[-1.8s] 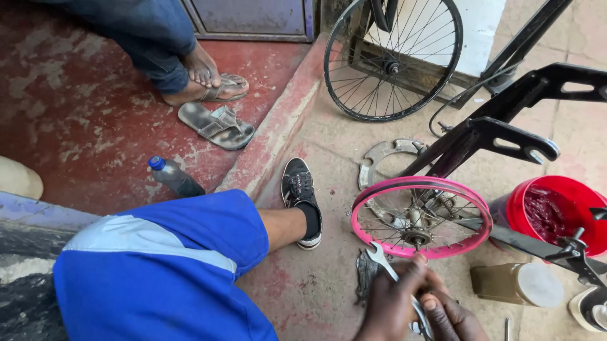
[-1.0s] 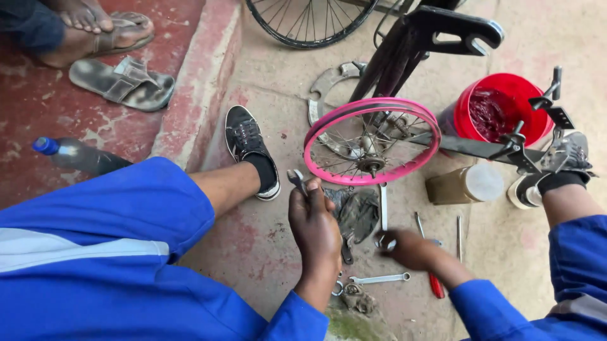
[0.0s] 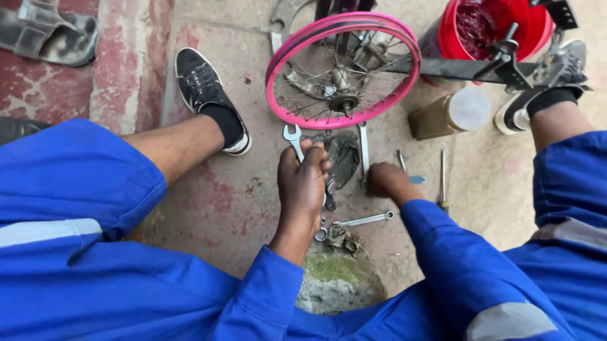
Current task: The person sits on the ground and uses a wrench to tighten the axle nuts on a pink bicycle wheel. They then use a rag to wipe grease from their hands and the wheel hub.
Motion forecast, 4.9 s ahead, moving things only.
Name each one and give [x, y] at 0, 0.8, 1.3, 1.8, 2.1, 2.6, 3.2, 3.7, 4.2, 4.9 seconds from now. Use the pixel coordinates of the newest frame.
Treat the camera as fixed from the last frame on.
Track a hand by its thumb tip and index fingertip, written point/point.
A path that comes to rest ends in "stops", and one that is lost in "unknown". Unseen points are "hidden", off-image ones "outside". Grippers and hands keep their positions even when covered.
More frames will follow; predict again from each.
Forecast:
pink bicycle wheel: [342, 72] [342, 72] [342, 72] [342, 72] [343, 79] [338, 115] [338, 115] [340, 111] [333, 98] [338, 98]
double open-ended wrench: [302, 158] [310, 154] [309, 155] [308, 154] [310, 155] [313, 158] [314, 148] [294, 153] [314, 157] [264, 147]
silver combination wrench: [364, 221] [369, 212] [383, 160] [413, 40] [406, 64] [371, 161] [365, 162] [364, 154] [353, 156] [317, 181]
left hand: [322, 148]/[313, 144] [315, 156]/[318, 141] [317, 158]/[319, 142] [323, 155]/[320, 142] [324, 154]/[324, 143] [320, 165]/[313, 151] [325, 159]/[310, 139] [308, 149]/[310, 138] [332, 145]/[337, 150] [234, 126]/[257, 134]
right hand: [371, 192]/[376, 185] [352, 210]/[354, 211] [349, 197]/[348, 198] [408, 45]/outside [392, 67]/[413, 64] [354, 169]/[366, 164] [351, 170]/[359, 177] [350, 163]/[358, 159] [347, 164]/[357, 152] [321, 175]/[354, 151]

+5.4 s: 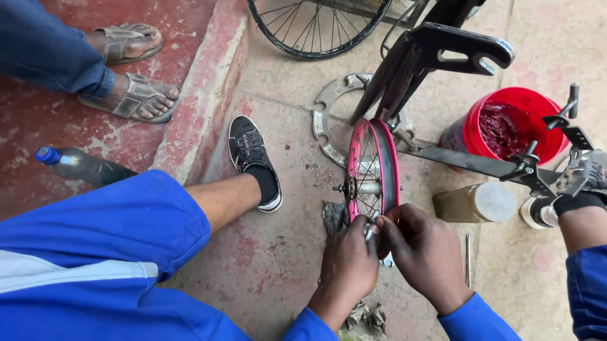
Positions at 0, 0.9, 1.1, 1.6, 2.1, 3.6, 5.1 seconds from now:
pink bicycle wheel: [373, 182] [365, 192] [363, 192] [363, 193] [361, 193] [365, 197] [367, 193]
double open-ended wrench: [371, 230] [372, 238] [372, 237] [374, 238] [368, 240] [370, 271] [421, 196]
silver combination wrench: [347, 252] [342, 252] [348, 245] [347, 223] [344, 220] [335, 204] [343, 198]
left hand: [371, 236]/[369, 232] [338, 225]/[330, 237] [352, 241]/[354, 256] [348, 236]/[341, 210] [348, 228]/[348, 206] [354, 218]/[343, 211] [359, 210]/[338, 197]
right hand: [385, 224]/[384, 230] [394, 215]/[392, 220] [387, 214]/[392, 222] [388, 215]/[393, 222] [382, 218]/[387, 224] [370, 240]/[368, 251] [429, 223]/[417, 204]

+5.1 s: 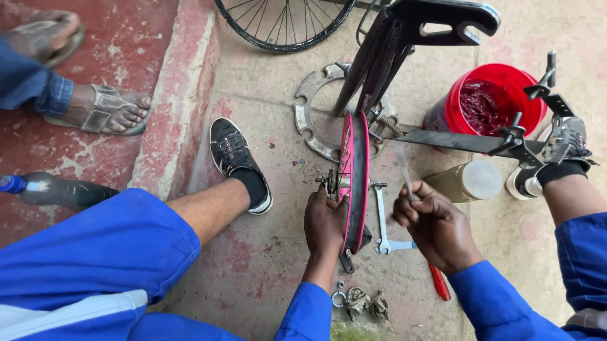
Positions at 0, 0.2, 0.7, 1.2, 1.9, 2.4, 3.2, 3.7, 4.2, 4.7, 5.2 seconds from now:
double open-ended wrench: [406, 180] [441, 166] [381, 211] [378, 215] [373, 200] [375, 198] [377, 199] [378, 201] [376, 198] stops
right hand: [416, 206]/[403, 188] [464, 154]/[420, 157] [386, 204]/[373, 211] [375, 207]/[366, 210] [369, 201]/[360, 210] [370, 200]/[365, 211] [375, 201]/[368, 204] [371, 205]/[362, 207] [372, 214]/[374, 196] stops

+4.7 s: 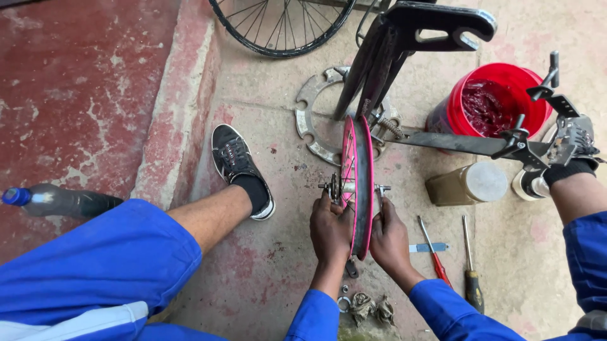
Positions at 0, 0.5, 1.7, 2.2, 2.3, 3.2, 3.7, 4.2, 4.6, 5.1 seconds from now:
double open-ended wrench: [380, 201] [379, 201] [390, 202] [393, 197] [391, 191] [391, 162] [385, 166] [389, 154] [385, 150] [399, 157]
left hand: [351, 207]/[331, 194] [353, 205]/[332, 193] [355, 206]/[336, 192] [354, 204]/[346, 202] [353, 204]/[345, 205] [352, 207]/[348, 199] [351, 203]/[344, 198] [346, 203]/[340, 198] [348, 204]/[333, 193] [345, 206]/[342, 205]
right hand: [379, 217]/[381, 199] [378, 218]/[378, 198] [394, 208]/[390, 195] [397, 200]/[390, 196] [396, 196]/[391, 197] [397, 133]/[392, 143] [388, 137]/[379, 162] [388, 133]/[385, 166] [375, 127]/[377, 155] [397, 153]/[395, 168]

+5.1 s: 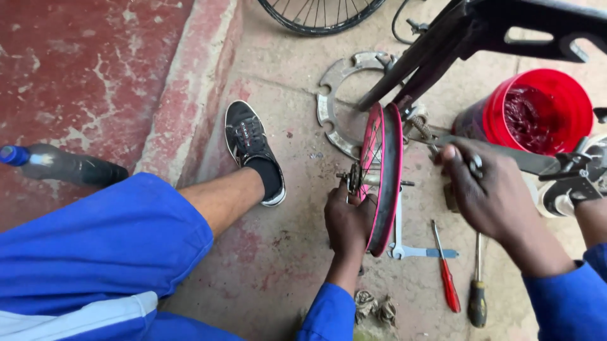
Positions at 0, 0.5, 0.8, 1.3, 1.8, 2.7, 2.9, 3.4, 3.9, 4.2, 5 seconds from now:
double open-ended wrench: [448, 154] [405, 219] [407, 215] [409, 208] [408, 205] [419, 190] [419, 185] [417, 171] [420, 175] [416, 183] [425, 184]
silver combination wrench: [350, 188] [349, 191] [348, 190] [346, 192] [345, 192] [346, 193] [345, 192] [344, 192] [342, 192] [344, 192] [295, 186]
left hand: [368, 198]/[363, 197] [370, 196]/[362, 194] [368, 195]/[362, 195] [371, 200]/[355, 187] [370, 201]/[355, 191] [372, 202]/[350, 182] [371, 202]/[352, 183] [368, 202]/[353, 187] [367, 199]/[346, 183] [371, 199]/[348, 182] [315, 172]/[316, 174]
right hand: [448, 149]/[440, 166] [393, 234]/[400, 234] [395, 227]/[402, 231] [398, 207]/[399, 220] [399, 202]/[403, 220] [414, 176]/[408, 200] [418, 165]/[407, 187] [414, 144]/[408, 173] [445, 139]/[420, 178] [413, 161]/[419, 183] [417, 178]/[410, 191]

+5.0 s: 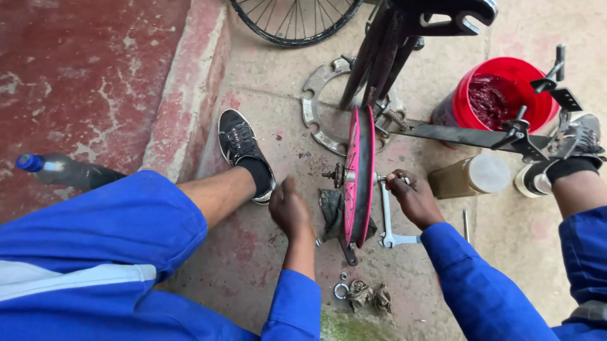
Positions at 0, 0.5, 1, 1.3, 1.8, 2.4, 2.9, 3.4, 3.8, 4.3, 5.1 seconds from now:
pink bicycle wheel: [359, 176] [340, 180] [339, 180] [342, 179] [357, 176] [353, 176] stops
double open-ended wrench: [395, 179] [383, 181] [383, 182] [384, 179] [391, 180] [386, 182] [388, 182] [409, 181] [405, 166] [406, 181] [396, 252]
silver combination wrench: [277, 191] [321, 164] [321, 165] [300, 164] [326, 190] [326, 189] [328, 187] stops
left hand: [293, 177]/[296, 179] [348, 158]/[341, 168] [344, 157]/[338, 168] [294, 164]/[316, 164] [324, 198]/[324, 185] [340, 191]/[338, 193] [349, 197]/[336, 198] [344, 190]/[331, 194] [341, 187]/[330, 191] [339, 194]/[330, 192] [340, 195]/[330, 193]
right hand: [386, 175]/[382, 187] [377, 177]/[375, 188] [374, 177]/[372, 190] [376, 175]/[375, 186] [383, 173]/[378, 185] [380, 174]/[375, 185] [377, 177]/[375, 189] [408, 163]/[406, 180] [420, 168]/[411, 161] [390, 186]/[396, 176] [347, 264]/[354, 260]

